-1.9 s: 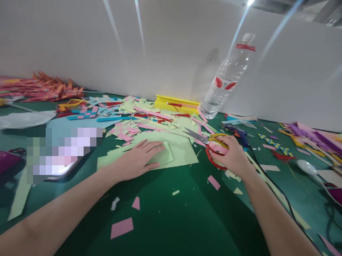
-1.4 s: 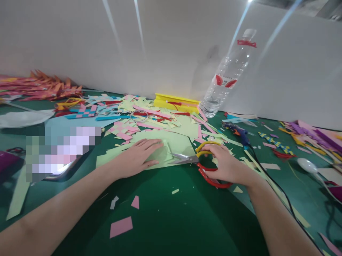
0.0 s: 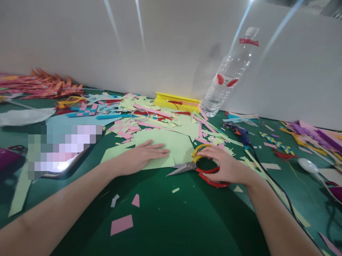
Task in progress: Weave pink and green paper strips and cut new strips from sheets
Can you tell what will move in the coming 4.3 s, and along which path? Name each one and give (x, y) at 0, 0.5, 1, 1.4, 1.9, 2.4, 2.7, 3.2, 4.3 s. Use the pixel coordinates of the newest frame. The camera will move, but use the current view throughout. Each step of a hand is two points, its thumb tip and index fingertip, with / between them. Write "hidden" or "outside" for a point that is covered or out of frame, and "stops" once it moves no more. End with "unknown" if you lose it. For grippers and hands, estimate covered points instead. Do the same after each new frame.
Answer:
red and yellow handled scissors: (196, 166) (188, 168) (195, 166) (195, 166) (191, 165) (189, 169) (185, 170) (188, 171) (193, 163)
folded light green paper strip: (143, 158) (142, 158) (147, 161) (148, 164) (150, 164) (150, 164) (150, 164) (150, 163) (156, 157)
left hand: (155, 156)/(171, 157) (155, 156)/(170, 157) (160, 155)/(173, 150) (160, 162)/(170, 158) (162, 162)/(173, 156) (162, 162)/(173, 157) (161, 161)/(172, 157) (162, 161)/(171, 158) (163, 159)/(174, 154)
right hand: (205, 173)/(195, 157) (195, 178)/(187, 159) (202, 175)/(195, 158) (202, 175)/(195, 158) (199, 176)/(193, 158) (198, 178)/(190, 161) (192, 183)/(186, 163) (197, 179)/(188, 164) (199, 173)/(194, 157)

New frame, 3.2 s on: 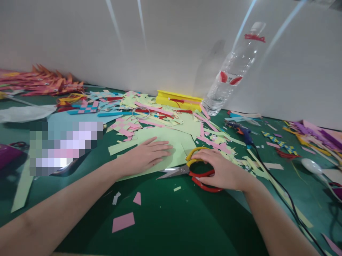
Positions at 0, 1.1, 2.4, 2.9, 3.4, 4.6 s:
red and yellow handled scissors: (190, 169) (195, 161) (193, 162) (194, 161) (196, 162) (192, 165)
folded light green paper strip: (152, 161) (158, 156) (161, 154) (168, 152) (168, 152) (166, 155)
left hand: (164, 159)/(172, 156) (164, 157)/(175, 152) (164, 153)/(170, 153) (160, 154)/(174, 156) (166, 166)/(176, 155) (165, 159)/(173, 149)
right hand: (199, 178)/(190, 162) (201, 172)/(196, 156) (200, 172)/(195, 155) (201, 171)/(196, 154) (204, 171)/(197, 155) (200, 174)/(194, 160)

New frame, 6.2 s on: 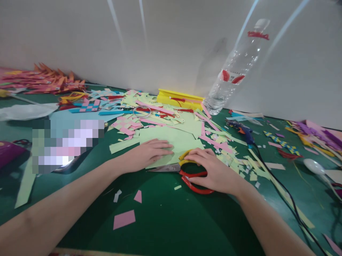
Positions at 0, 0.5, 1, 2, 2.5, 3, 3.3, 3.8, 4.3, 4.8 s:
red and yellow handled scissors: (181, 168) (179, 169) (177, 175) (216, 139) (216, 140) (219, 146) (216, 144) (219, 142) stops
folded light green paper strip: (165, 155) (164, 155) (165, 155) (171, 152) (171, 151) (178, 145) (174, 147) (171, 162) (170, 157) (170, 153)
left hand: (164, 155)/(174, 154) (163, 155)/(175, 155) (164, 155)/(175, 155) (165, 163)/(169, 148) (164, 162)/(166, 154) (156, 140)/(155, 145) (153, 141)/(152, 146) (161, 151)/(159, 153) (159, 144)/(159, 146) (160, 142)/(159, 144)
right hand: (188, 178)/(183, 163) (186, 180)/(181, 164) (186, 185)/(178, 168) (215, 143)/(223, 138) (214, 145)/(220, 137) (218, 139)/(218, 133) (221, 139)/(216, 133) (192, 170)/(190, 146) (188, 175)/(188, 160) (194, 164)/(190, 162)

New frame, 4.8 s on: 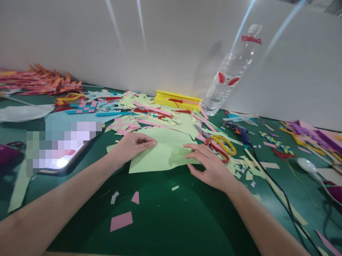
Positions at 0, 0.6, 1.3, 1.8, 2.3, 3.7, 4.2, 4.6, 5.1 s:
folded light green paper strip: (168, 154) (169, 148) (137, 127) (145, 131) (141, 131) (139, 132) (145, 130) (156, 132) (177, 132)
left hand: (158, 143)/(157, 145) (156, 139)/(155, 142) (167, 152)/(167, 143) (162, 142)/(162, 140) (163, 143)/(161, 137) (162, 144)/(158, 142) (150, 132)/(146, 133) (138, 123)/(135, 125) (153, 134)/(150, 135)
right hand: (191, 165)/(187, 162) (193, 157)/(189, 157) (170, 147)/(166, 147) (167, 148)/(169, 145) (168, 148)/(169, 147) (168, 148)/(169, 148) (174, 142)/(175, 142) (181, 137)/(184, 137) (182, 140)/(183, 137)

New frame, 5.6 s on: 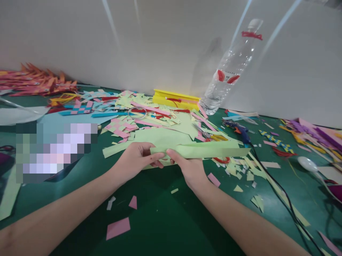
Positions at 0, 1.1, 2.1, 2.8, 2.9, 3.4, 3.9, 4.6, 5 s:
folded light green paper strip: (199, 151) (198, 150) (196, 144) (197, 150) (197, 150) (196, 146) (196, 146) (187, 144) (185, 142)
left hand: (170, 158)/(162, 160) (168, 161)/(164, 164) (168, 163)/(163, 163) (169, 163)/(163, 165) (169, 164)/(164, 165) (168, 160)/(166, 167) (168, 161)/(165, 167) (165, 159)/(148, 165) (165, 158)/(152, 165)
right hand: (167, 149)/(172, 156) (166, 152)/(172, 161) (162, 156)/(168, 161) (164, 154)/(166, 168) (163, 154)/(166, 168) (165, 156)/(168, 163) (165, 156)/(173, 166) (173, 146)/(187, 158) (181, 139)/(187, 143)

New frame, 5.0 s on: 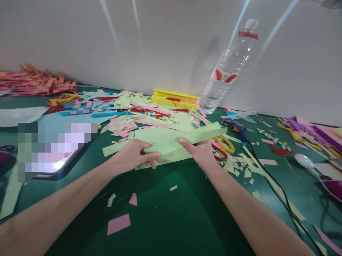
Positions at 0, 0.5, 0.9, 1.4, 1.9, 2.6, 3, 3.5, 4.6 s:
red and yellow handled scissors: (218, 144) (218, 144) (218, 144) (209, 140) (212, 141) (207, 142) (202, 152) (197, 155) (191, 157)
folded light green paper strip: (183, 140) (174, 138) (162, 135) (155, 150) (156, 151) (146, 149) (143, 151) stops
left hand: (164, 156)/(151, 163) (158, 152)/(147, 157) (135, 123)/(135, 119) (157, 152)/(161, 149) (157, 153)/(162, 149) (155, 150)/(161, 144) (159, 157)/(168, 151) stops
right hand: (180, 137)/(185, 142) (202, 124)/(204, 140) (193, 130)/(203, 145) (208, 137)/(208, 141) (210, 144)/(215, 141) (209, 151)/(210, 139) (206, 160)/(203, 145) (203, 163)/(199, 148) (195, 166)/(192, 151)

